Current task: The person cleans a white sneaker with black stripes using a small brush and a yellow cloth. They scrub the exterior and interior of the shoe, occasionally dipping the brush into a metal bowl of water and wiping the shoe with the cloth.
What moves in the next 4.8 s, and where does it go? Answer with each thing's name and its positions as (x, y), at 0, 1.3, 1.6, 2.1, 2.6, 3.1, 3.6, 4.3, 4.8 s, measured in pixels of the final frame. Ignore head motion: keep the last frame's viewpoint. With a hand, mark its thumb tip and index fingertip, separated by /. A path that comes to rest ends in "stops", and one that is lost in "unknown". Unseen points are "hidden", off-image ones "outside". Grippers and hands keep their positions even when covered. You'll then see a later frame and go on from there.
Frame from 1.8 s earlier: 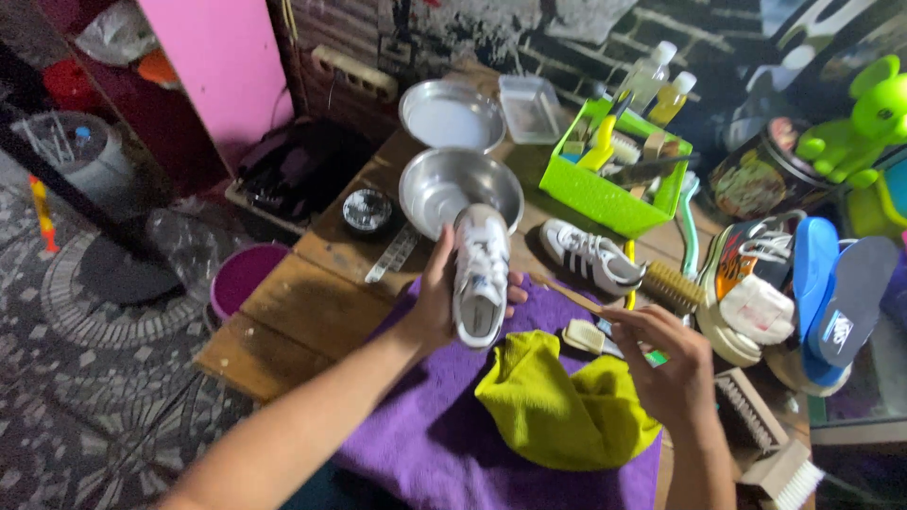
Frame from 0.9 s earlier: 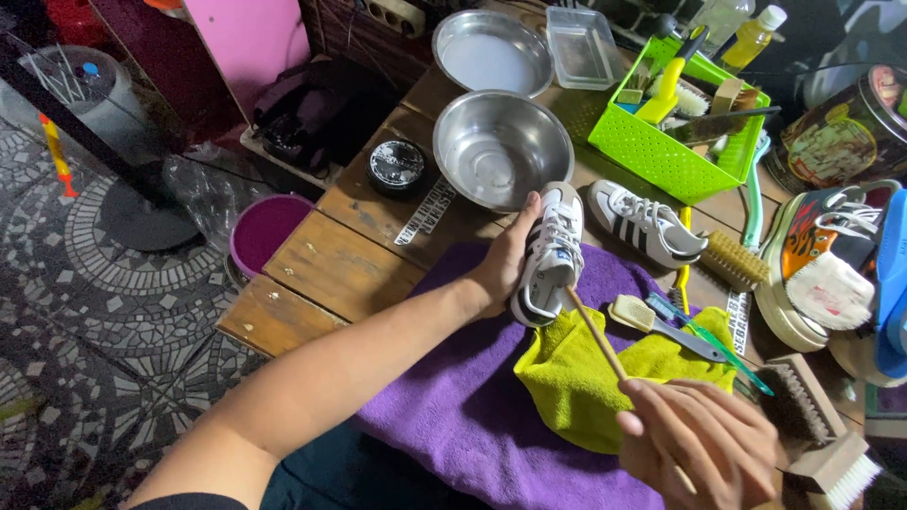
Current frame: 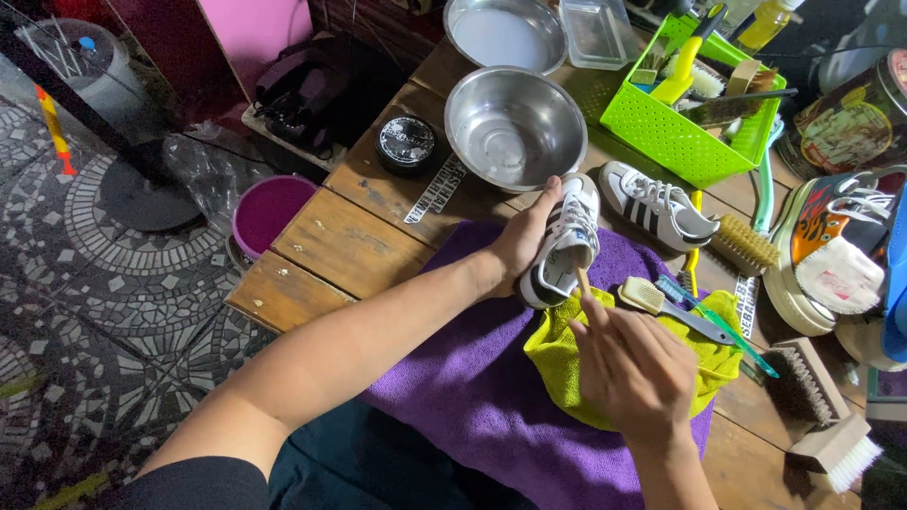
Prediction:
white sneaker with black stripes: (564, 241) (561, 241) (563, 244) (564, 240) (575, 238) (576, 244) (587, 254) (575, 233) (585, 241)
wooden toothbrush: (588, 297) (586, 301) (581, 308) (623, 345) (635, 316) (585, 338) (611, 331) (623, 329) (606, 338)
left hand: (557, 175)/(593, 206) (555, 176)/(593, 200) (558, 177)/(596, 203) (559, 176)/(598, 208) (558, 176)/(613, 228) (557, 182)/(605, 233) (568, 192)/(614, 204) (563, 178)/(597, 185) (560, 216)/(597, 202)
right hand: (579, 315)/(586, 296) (569, 326)/(583, 292) (550, 347)/(573, 309) (629, 386)/(610, 345) (674, 328)/(642, 324) (577, 352)/(591, 376) (600, 350)/(606, 351) (638, 376)/(624, 340) (602, 395)/(611, 350)

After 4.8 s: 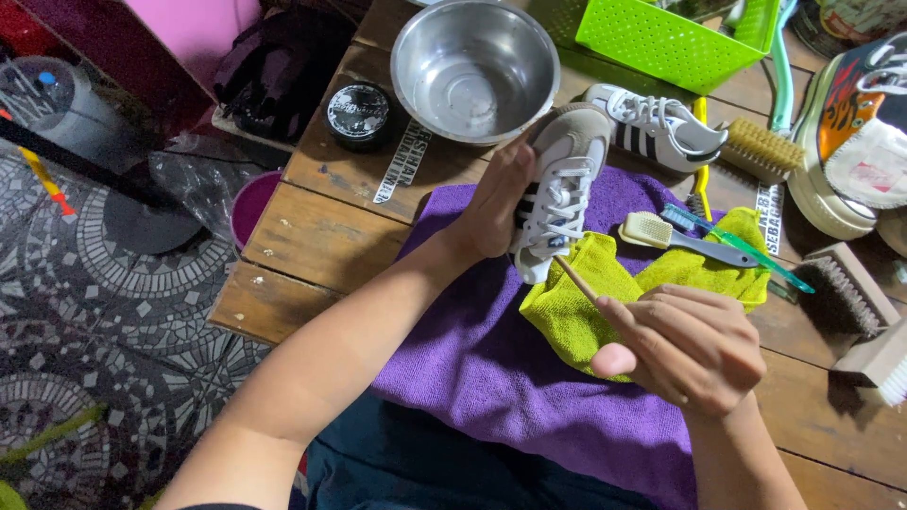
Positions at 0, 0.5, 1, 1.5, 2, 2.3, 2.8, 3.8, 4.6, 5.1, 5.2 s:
white sneaker with black stripes: (561, 188) (553, 180) (539, 171) (534, 179) (541, 181) (531, 179) (524, 165) (547, 158) (554, 167) (556, 177) (554, 177)
wooden toothbrush: (592, 297) (579, 302) (651, 313) (583, 318) (590, 309) (608, 299) (571, 308) (615, 322) (580, 284) (570, 284) (602, 271)
left hand: (527, 165)/(569, 141) (519, 166)/(533, 126) (487, 148)/(559, 127) (470, 155)/(584, 176) (483, 160)/(573, 149) (479, 168)/(537, 131) (473, 158)/(554, 133) (508, 128)/(553, 87) (522, 130)/(558, 136) (535, 144)/(545, 177) (529, 144)/(572, 158)
right hand: (592, 364)/(602, 310) (564, 340)/(598, 338) (711, 377)/(662, 321) (597, 364)/(600, 342) (586, 359)/(596, 326) (651, 306)/(605, 304) (593, 365)/(586, 320) (659, 370)/(627, 330) (574, 313)/(600, 319) (585, 294)/(585, 307) (651, 252)/(607, 268)

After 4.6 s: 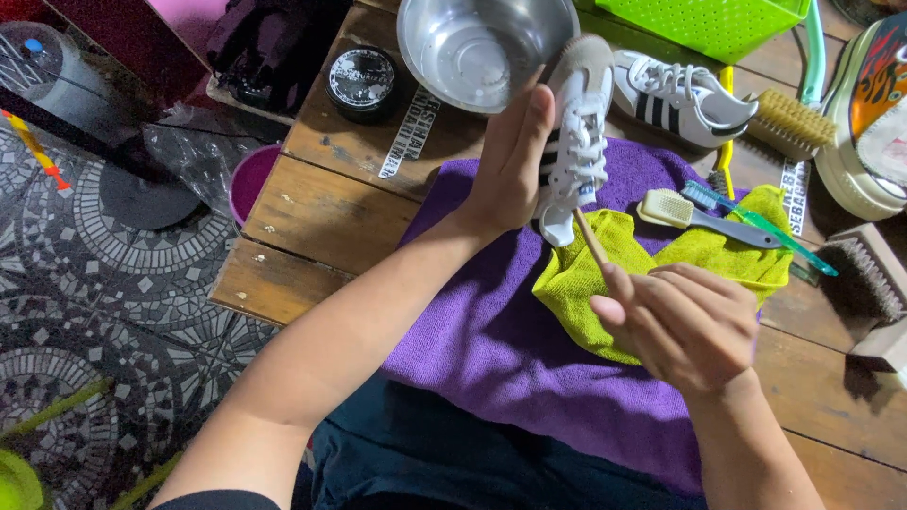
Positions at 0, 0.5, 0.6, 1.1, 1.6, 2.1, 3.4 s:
white sneaker with black stripes: (575, 137) (580, 149) (577, 149) (578, 143) (568, 158) (575, 167) (594, 151)
wooden toothbrush: (602, 265) (590, 265) (624, 250) (578, 269) (673, 253) (584, 268) (721, 232)
left hand: (543, 96)/(580, 104) (559, 111)/(565, 150) (553, 111)/(596, 128) (551, 112)/(589, 81) (528, 122)/(581, 100) (538, 145)/(589, 99) (584, 125)/(613, 97)
right hand: (597, 296)/(623, 302) (607, 276)/(604, 289) (681, 231)/(629, 247) (561, 295)/(606, 322) (751, 217)/(671, 239) (622, 272)/(594, 277) (843, 236)/(781, 258)

